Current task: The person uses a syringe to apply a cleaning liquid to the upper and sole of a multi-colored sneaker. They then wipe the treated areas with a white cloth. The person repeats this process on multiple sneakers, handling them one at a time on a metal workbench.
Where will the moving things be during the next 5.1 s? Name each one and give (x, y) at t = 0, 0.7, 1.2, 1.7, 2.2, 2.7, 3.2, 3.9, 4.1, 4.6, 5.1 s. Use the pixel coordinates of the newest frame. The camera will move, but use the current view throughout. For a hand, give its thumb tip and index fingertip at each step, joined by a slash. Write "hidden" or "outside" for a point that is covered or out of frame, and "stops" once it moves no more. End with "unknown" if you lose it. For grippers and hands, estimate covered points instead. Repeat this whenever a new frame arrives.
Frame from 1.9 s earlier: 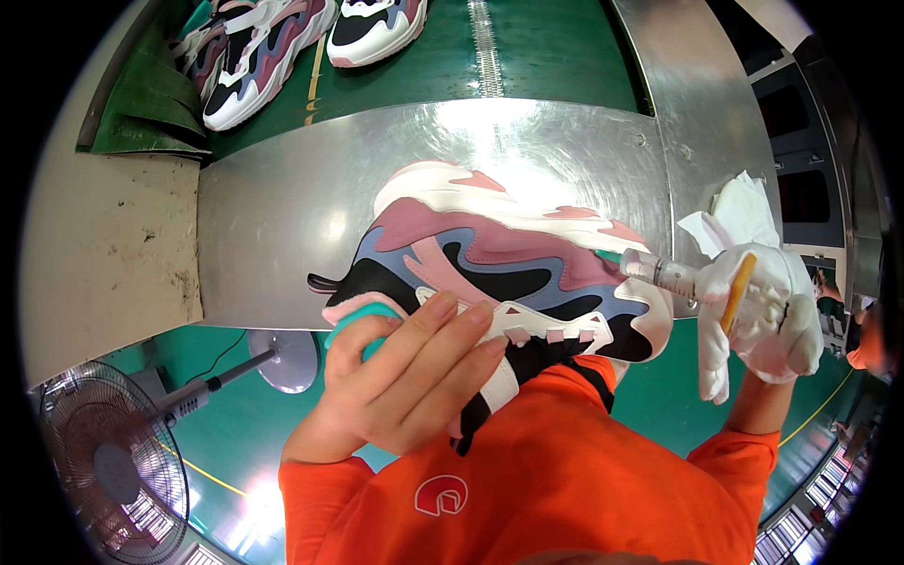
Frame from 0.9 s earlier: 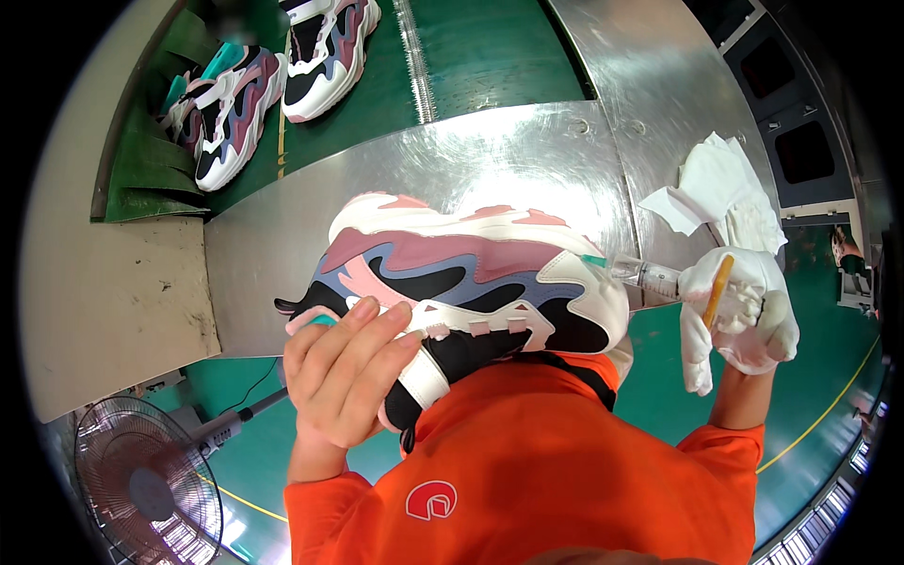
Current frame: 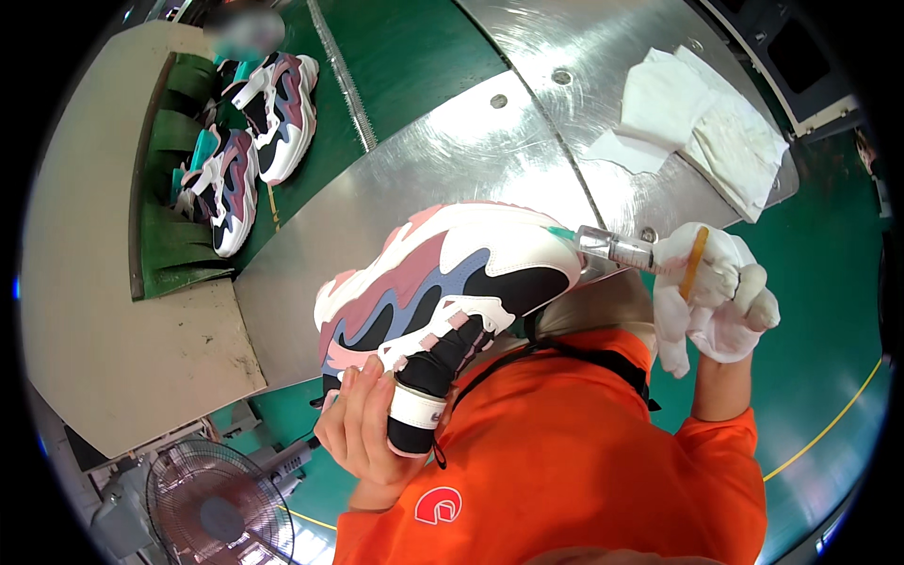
multi-colored sneaker: (438, 304) (440, 302) (433, 300) (436, 257) (425, 223) (418, 223) (449, 273) (449, 271) (452, 269) (454, 267) (460, 264)
syringe with teal tip: (616, 249) (638, 270) (629, 291) (598, 259) (591, 243) (592, 238) (691, 179) (697, 159) (672, 209) (633, 231) (635, 231)
left hand: (440, 386)/(385, 376) (452, 383)/(386, 372) (447, 377)/(386, 362) (415, 320)/(352, 271) (372, 247)/(342, 210) (371, 248)/(341, 211) (435, 367)/(374, 329) (432, 358)/(363, 308) (427, 355)/(362, 304) (429, 345)/(372, 306) (434, 345)/(377, 306)
right hand: (779, 305)/(657, 253) (782, 357)/(671, 280) (722, 413)/(647, 297) (603, 419)/(603, 298) (576, 404)/(587, 319) (597, 405)/(603, 312) (633, 311)/(682, 209) (671, 243)/(693, 184) (757, 305)/(688, 221) (727, 313)/(660, 256) (731, 315)/(661, 259)

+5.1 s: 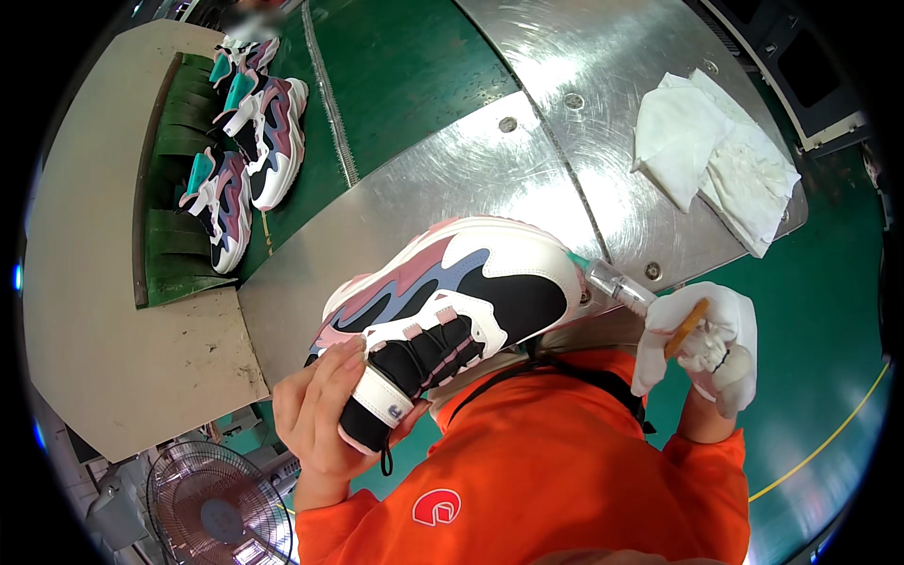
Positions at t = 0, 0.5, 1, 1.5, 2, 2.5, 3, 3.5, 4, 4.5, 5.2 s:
multi-colored sneaker: (441, 314) (443, 314) (452, 320) (458, 328) (459, 323) (462, 302) (450, 278) (319, 358) (392, 369) (391, 401) (379, 334)
syringe with teal tip: (621, 288) (629, 292) (688, 188) (593, 73) (667, 130) (700, 168) (727, 175) (698, 243) hidden hidden (565, 157)
left hand: (415, 391)/(357, 359) (421, 390)/(363, 359) (432, 397)/(377, 374) (439, 403)/(392, 390) (439, 397)/(393, 382) (434, 383)/(374, 332) (561, 273)/(569, 225) (294, 316)/(299, 175) (343, 301)/(318, 164) (365, 372)/(337, 198) (277, 221)/(327, 88)
right hand: (712, 387)/(649, 314) (722, 407)/(653, 316) (690, 336)/(696, 233) (585, 195)/(577, 145) (625, 267)/(653, 183) (636, 283)/(681, 215) (659, 261)/(717, 191) (732, 360)/(721, 270) unknown

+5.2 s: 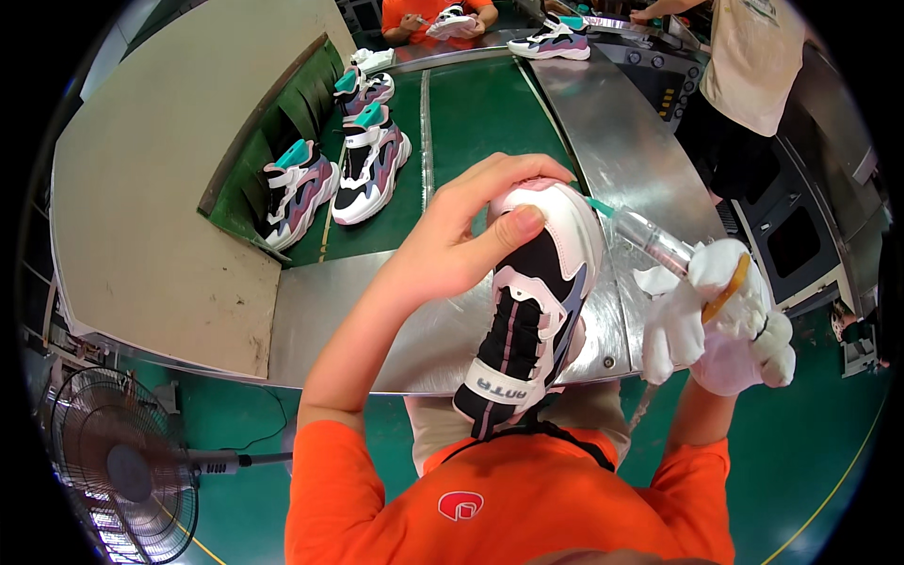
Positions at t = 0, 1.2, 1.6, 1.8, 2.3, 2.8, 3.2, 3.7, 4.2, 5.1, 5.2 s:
multi-colored sneaker: (530, 304) (524, 323) (526, 334) (526, 343) (530, 353) (531, 358) (517, 356) (496, 350) (434, 335) (493, 364) (496, 363)
syringe with teal tip: (653, 240) (561, 269) (581, 297) (589, 315) (614, 354) (638, 379) (645, 381) (651, 374) (647, 366) stops
left hand: (545, 218)/(557, 179) (442, 233)/(455, 208) (441, 245)/(456, 221) (440, 247)/(456, 224) (439, 249)/(453, 225) (433, 247)/(450, 227) (417, 244)/(430, 230) (418, 266)/(414, 256) (355, 264)/(355, 260) (421, 413)/(426, 403) (423, 414)/(428, 403)
right hand: (773, 386)/(697, 279) (646, 322)/(600, 285) (658, 340)/(610, 309) (670, 348)/(620, 321) (703, 390)/(650, 365) (726, 438)/(661, 392) (723, 440)/(661, 395) (693, 431)/(667, 390) (686, 439)/(658, 380) (679, 457)/(652, 384) (669, 448)/(650, 380)

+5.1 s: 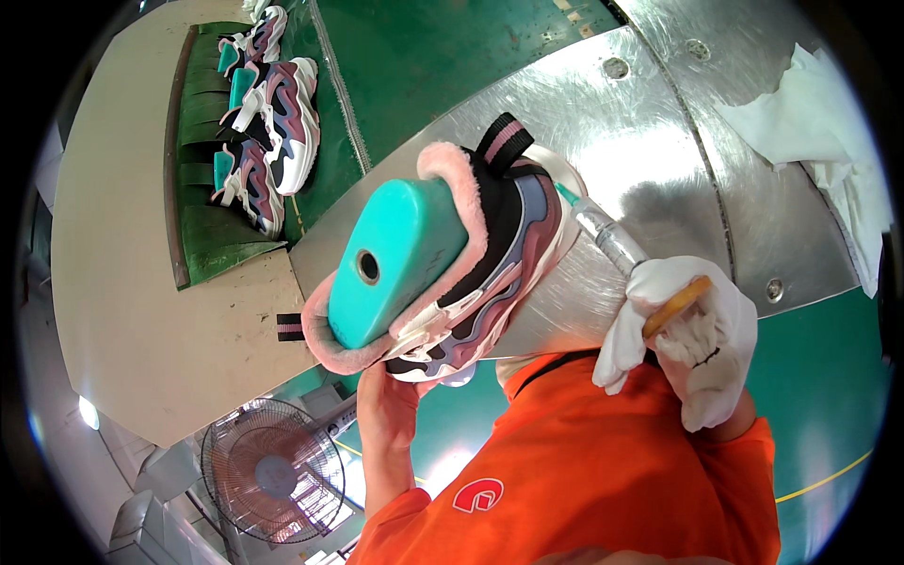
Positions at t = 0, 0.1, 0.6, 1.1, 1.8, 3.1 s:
multi-colored sneaker: (445, 266) (447, 263) (464, 268) (499, 292) (490, 328) (259, 105)
syringe with teal tip: (609, 237) (608, 237) (610, 244) (613, 264) (622, 294) (814, 199)
left hand: (375, 353)/(402, 328) (376, 353)/(405, 328) (404, 379)/(436, 352) (509, 425)/(523, 380) (519, 433)/(548, 380) (428, 164)/(418, 127)
right hand: (675, 462)/(633, 287) (660, 438)/(628, 278) (640, 437)/(620, 278) (629, 405)/(621, 302) (669, 421)/(649, 315) (747, 270)/(790, 208)

